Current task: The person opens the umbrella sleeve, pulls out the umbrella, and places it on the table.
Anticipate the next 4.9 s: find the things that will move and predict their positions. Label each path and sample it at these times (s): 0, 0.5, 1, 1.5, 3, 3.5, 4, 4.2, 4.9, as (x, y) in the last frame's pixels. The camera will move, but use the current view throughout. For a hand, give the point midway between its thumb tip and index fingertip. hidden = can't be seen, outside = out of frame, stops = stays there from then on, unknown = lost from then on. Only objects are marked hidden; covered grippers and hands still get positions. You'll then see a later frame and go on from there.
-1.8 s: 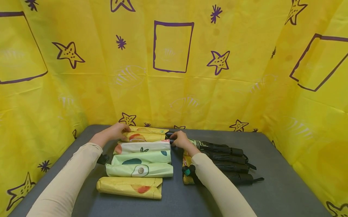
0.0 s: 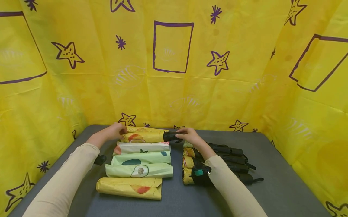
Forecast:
black folded umbrella with green patterned tip: (171, 136) (172, 135) (177, 134) (181, 132) (206, 130) (207, 134) (208, 135) (208, 135) (209, 139)
right hand: (174, 134) (180, 132) (188, 129) (196, 124) (230, 121) (230, 127) (229, 129) (229, 132) (231, 142)

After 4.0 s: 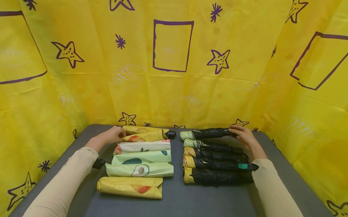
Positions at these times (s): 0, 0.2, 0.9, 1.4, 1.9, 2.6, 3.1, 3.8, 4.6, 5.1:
left hand: (121, 141) (121, 141) (122, 141) (121, 141) (121, 141) (125, 137) (123, 132) (123, 128) (125, 130) (125, 130)
right hand: (229, 128) (229, 131) (231, 141) (233, 143) (233, 142) (226, 132) (208, 126) (183, 126) (172, 131) (169, 134)

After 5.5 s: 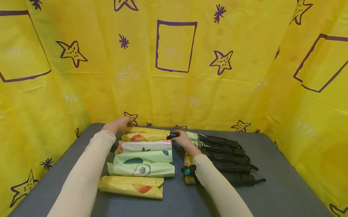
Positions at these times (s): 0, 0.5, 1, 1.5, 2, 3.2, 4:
black folded umbrella with green patterned tip: (173, 134) (173, 135) (173, 135) (173, 133) (174, 132) (179, 130) (182, 130)
right hand: (170, 135) (171, 137) (168, 138) (169, 134) (172, 133) (185, 128) (189, 126)

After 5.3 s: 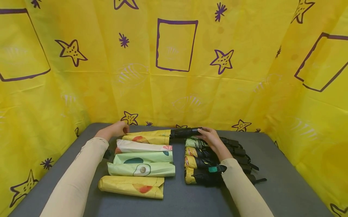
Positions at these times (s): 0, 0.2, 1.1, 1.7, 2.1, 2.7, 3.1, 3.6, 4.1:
black folded umbrella with green patterned tip: (184, 133) (185, 132) (191, 129) (198, 124) (206, 124) (210, 127) (211, 129) (212, 131) (213, 132)
right hand: (199, 128) (199, 128) (210, 124) (221, 118) (230, 119) (235, 122) (233, 125) (233, 131) (232, 135)

